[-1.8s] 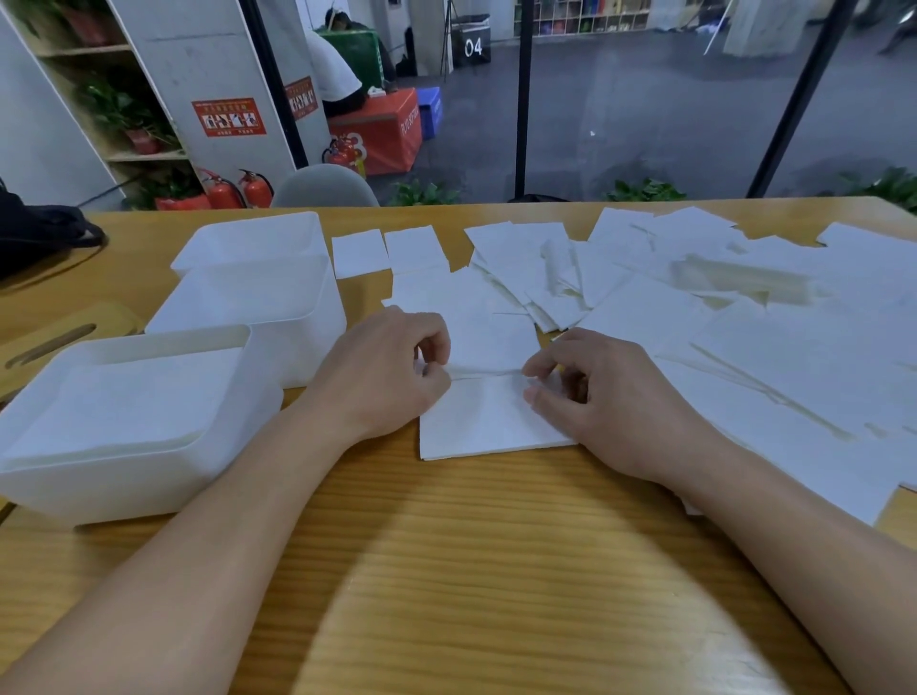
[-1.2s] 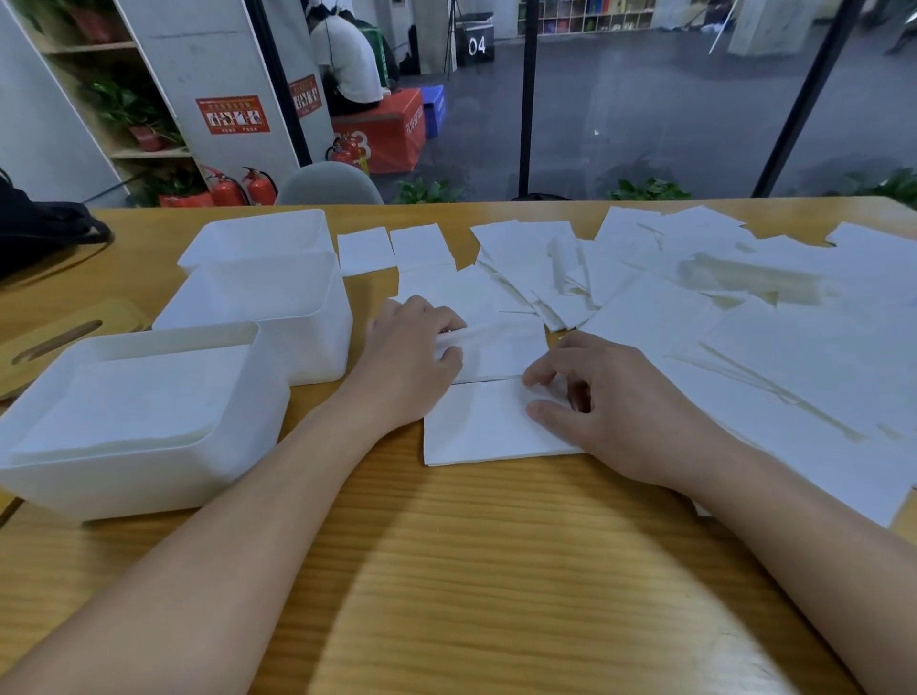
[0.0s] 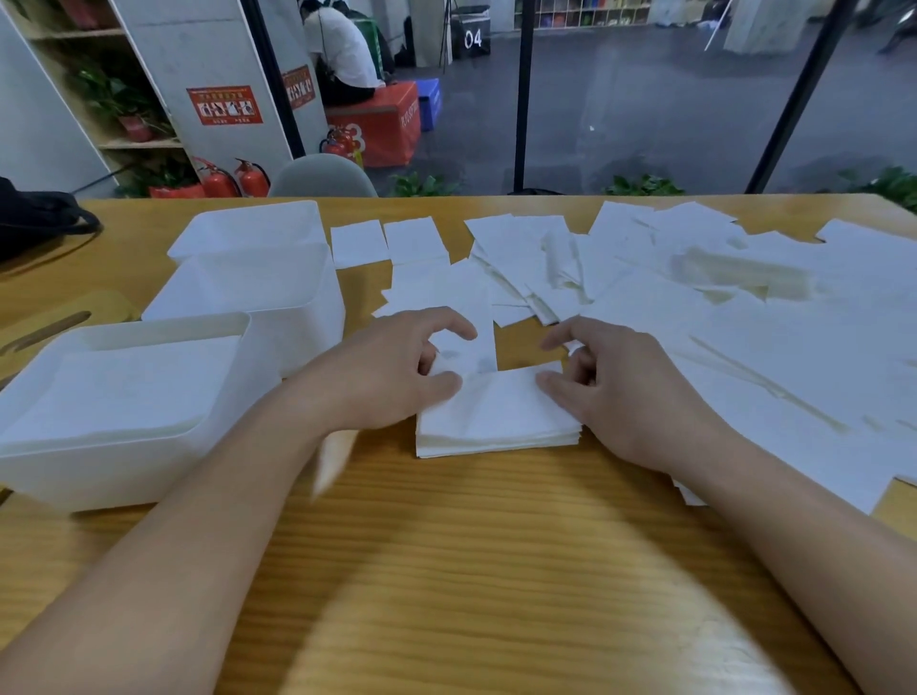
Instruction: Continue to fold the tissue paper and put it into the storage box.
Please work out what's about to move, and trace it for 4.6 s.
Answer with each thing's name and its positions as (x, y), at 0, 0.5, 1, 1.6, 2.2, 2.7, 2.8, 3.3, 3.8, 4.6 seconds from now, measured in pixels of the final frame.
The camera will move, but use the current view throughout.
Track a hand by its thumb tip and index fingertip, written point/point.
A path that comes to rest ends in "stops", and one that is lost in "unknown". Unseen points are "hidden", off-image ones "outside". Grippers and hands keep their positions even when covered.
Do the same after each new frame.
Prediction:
white tissue sheet: (458, 308) (458, 308) (451, 329) (523, 341) (506, 389) (499, 409) (499, 409) (499, 409) (499, 409) hidden
white tissue sheet: hidden hidden hidden hidden (462, 325) (462, 325) (462, 325) (491, 323) (507, 349) (500, 405)
left hand: (457, 371)/(478, 331) (433, 328)/(431, 315) (409, 312)/(417, 329) (480, 330)/(484, 337) (432, 346)/(450, 350) (445, 350)/(439, 342) (455, 351)/(454, 331) (461, 336)/(472, 340) (507, 383)/(521, 340) (472, 369)/(477, 345)
right hand: (543, 374)/(544, 354) (538, 381)/(542, 366) (535, 379)/(539, 372) (561, 342)/(560, 345) (557, 342)/(556, 349) (532, 369)/(543, 356) (527, 369)/(535, 357) (535, 369)/(537, 299) (548, 346)/(550, 346) (557, 373)/(551, 352)

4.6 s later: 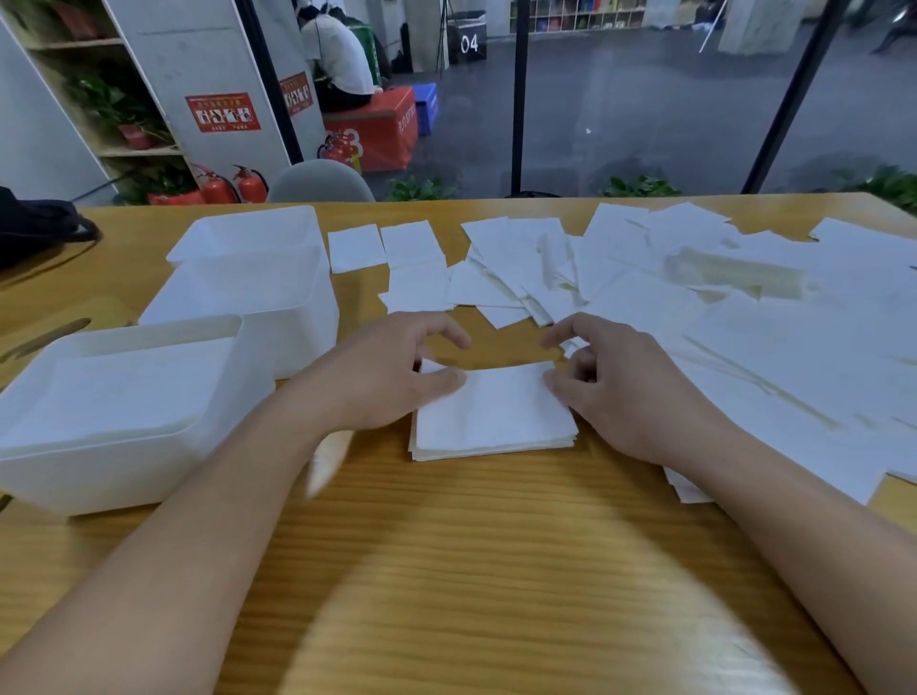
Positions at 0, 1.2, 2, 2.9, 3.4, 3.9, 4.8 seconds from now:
white tissue sheet: (417, 288) (444, 337) (508, 351) (493, 386) (489, 408) stops
white tissue sheet: hidden (467, 327) (467, 327) (467, 327) (467, 327) (455, 335) (455, 306)
left hand: (468, 370)/(472, 346) (462, 338)/(459, 344) (488, 337)/(493, 338) (452, 350)/(450, 345) (439, 376)/(451, 347) (437, 333)/(430, 330) (428, 288)/(429, 301)
right hand: (552, 373)/(545, 352) (510, 401)/(509, 387) (539, 351)/(534, 350) (539, 360)/(544, 303) (536, 384)/(529, 331) (524, 386)/(523, 362) (526, 343)/(539, 301)

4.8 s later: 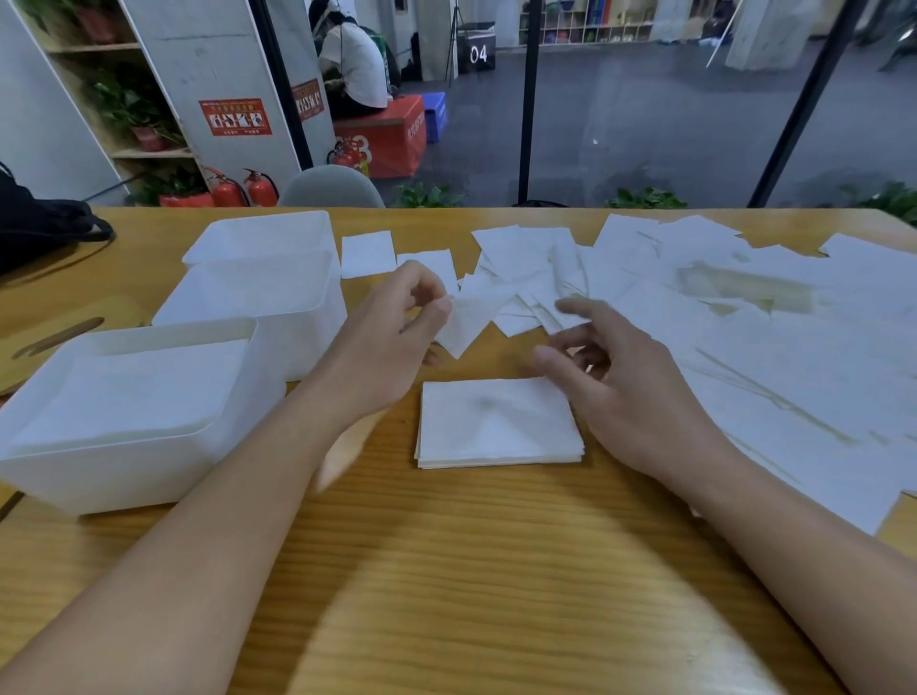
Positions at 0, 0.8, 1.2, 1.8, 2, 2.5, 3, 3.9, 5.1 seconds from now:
white tissue sheet: (470, 314) (515, 381) (500, 412) (488, 418) (488, 418) (488, 418) (488, 418) hidden hidden
white tissue sheet: (431, 265) (431, 265) (431, 265) (426, 270) (426, 274) (433, 297) (521, 356) (496, 400) (495, 417)
left hand: (443, 295)/(443, 308) (479, 375)/(488, 330) (459, 401)/(476, 357) (449, 321)/(447, 302) (439, 323)/(441, 299) (429, 319)/(425, 332) (489, 340)/(496, 352) (466, 371)/(467, 336) (413, 275)/(405, 278)
right hand: (540, 353)/(553, 311) (560, 341)/(559, 324) (543, 384)/(543, 360) (522, 392)/(522, 362) (520, 394)/(520, 368) (525, 394)/(525, 371) (556, 345)/(547, 328) (553, 390)/(550, 341) (508, 415)/(507, 393)

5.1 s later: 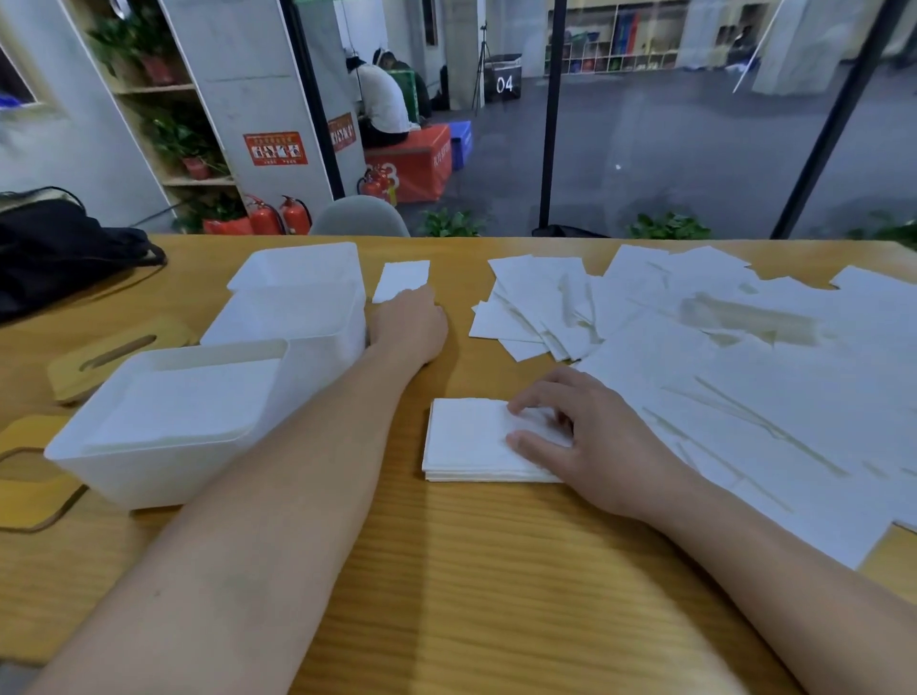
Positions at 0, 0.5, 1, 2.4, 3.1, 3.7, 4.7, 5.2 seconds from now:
white tissue sheet: (401, 281) (437, 311) (530, 376) (499, 437) (499, 437) (499, 437) hidden hidden
white tissue sheet: (497, 322) (497, 322) (497, 322) (497, 322) (501, 344) (508, 379) (499, 434) (499, 434)
white tissue sheet: (524, 350) (524, 350) (524, 350) (524, 350) (524, 350) hidden (489, 374) (490, 370)
left hand: (430, 302)/(424, 304) (417, 323)/(422, 326) (494, 362)/(492, 370) (469, 361)/(476, 353) (473, 367)/(465, 369) (479, 358)/(486, 363) (453, 351)/(460, 338) (453, 356)/(463, 342)
right hand: (511, 435)/(511, 414) (513, 433)/(513, 416) (552, 369)/(550, 350) (536, 408)/(543, 395) (535, 406)/(538, 393) (560, 372)/(549, 374) (542, 398)/(547, 383) (529, 414)/(532, 400)

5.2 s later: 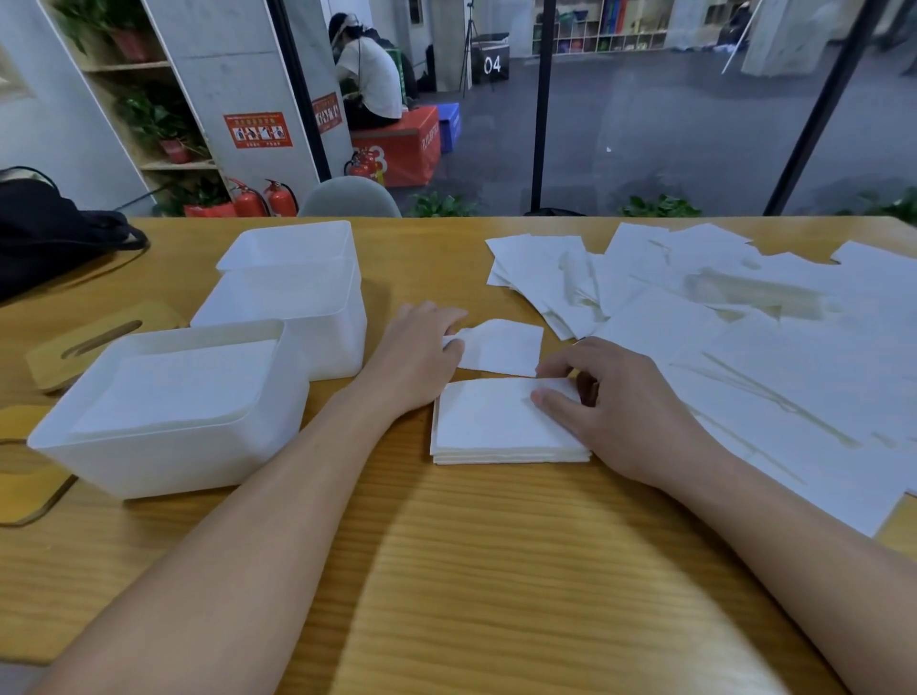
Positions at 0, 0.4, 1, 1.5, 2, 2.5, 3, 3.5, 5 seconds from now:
stack of folded white tissues: (509, 430) (509, 430) (509, 430) (509, 430) (508, 422) (515, 426) (522, 441) (491, 460) outside
white tissue sheet: (499, 347) (499, 321) (526, 391) (514, 412) (508, 413) (515, 416) (522, 430) (492, 454) outside
left hand: (456, 336)/(464, 322) (464, 321)/(469, 310) (485, 350)/(481, 330) (481, 376)/(477, 353) (472, 370)/(487, 384) (495, 381)/(506, 372) (498, 414)/(476, 368) (461, 414)/(437, 351) (35, 341)/outside
right hand: (537, 392)/(540, 378) (547, 367)/(559, 331) (567, 354)/(567, 331) (554, 375)/(561, 350) (533, 404)/(534, 374) (529, 413)/(530, 386) (523, 424)/(554, 410) (525, 427)/(537, 370) (192, 340)/(227, 313)

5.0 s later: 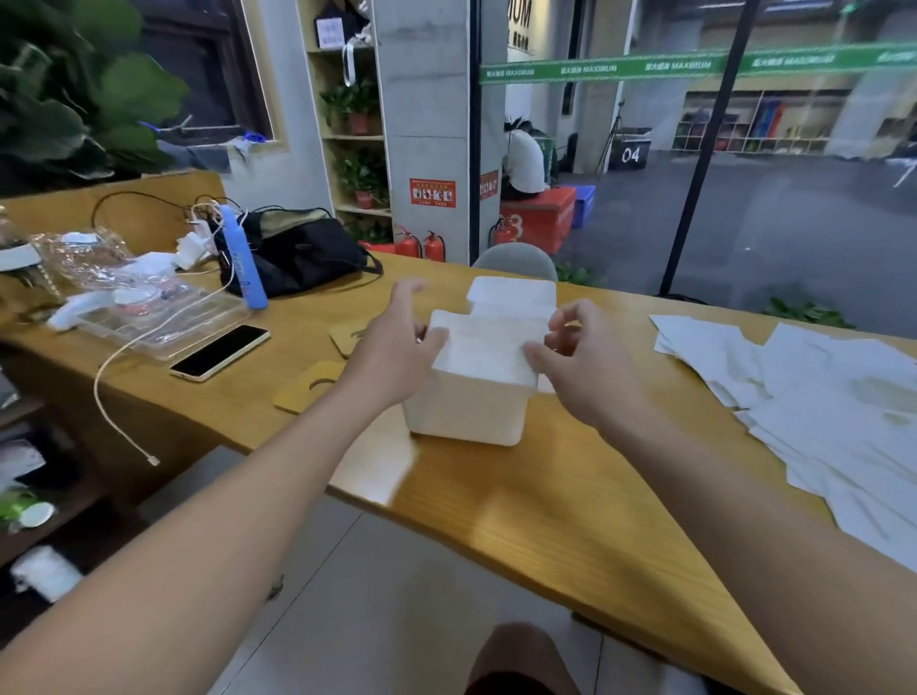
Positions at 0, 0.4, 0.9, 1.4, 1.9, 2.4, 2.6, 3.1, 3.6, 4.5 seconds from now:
stack of folded white tissues: (484, 348) (470, 357) (477, 368) (490, 356) (492, 357) (491, 357) (490, 343) (538, 297) (542, 299) (548, 302)
white tissue sheet: (484, 345) (476, 355) (480, 369) hidden hidden hidden hidden hidden hidden hidden
white storage box with tissues: (467, 401) (467, 401) (467, 401) (468, 391) (468, 389) (463, 382) (466, 366) (516, 318) (513, 303) (544, 310)
empty white storage box: (513, 312) (513, 312) (513, 312) (513, 312) (513, 312) (499, 327) (497, 317) (516, 278) (501, 279) (501, 279)
empty white storage box: (513, 291) (513, 291) (513, 291) (513, 291) (525, 294) (608, 336) (629, 372) (559, 385) (543, 371) (543, 371)
left hand: (443, 324)/(424, 280) (445, 335)/(443, 318) (470, 361)/(475, 352) (506, 355)/(517, 332) (501, 356)/(511, 353) (492, 348)/(492, 363) (491, 333)/(493, 350) (542, 298)/(536, 278) (579, 293)/(583, 280) (743, 411)/(743, 403)
right hand: (530, 341)/(552, 330) (499, 352)/(507, 333) (486, 372)/(500, 355) (593, 316)/(568, 285) (574, 324)/(562, 311) (647, 346)/(648, 349) (684, 380)/(690, 391) (616, 396)/(622, 405) (622, 391)/(625, 354) (819, 432)/(786, 409)

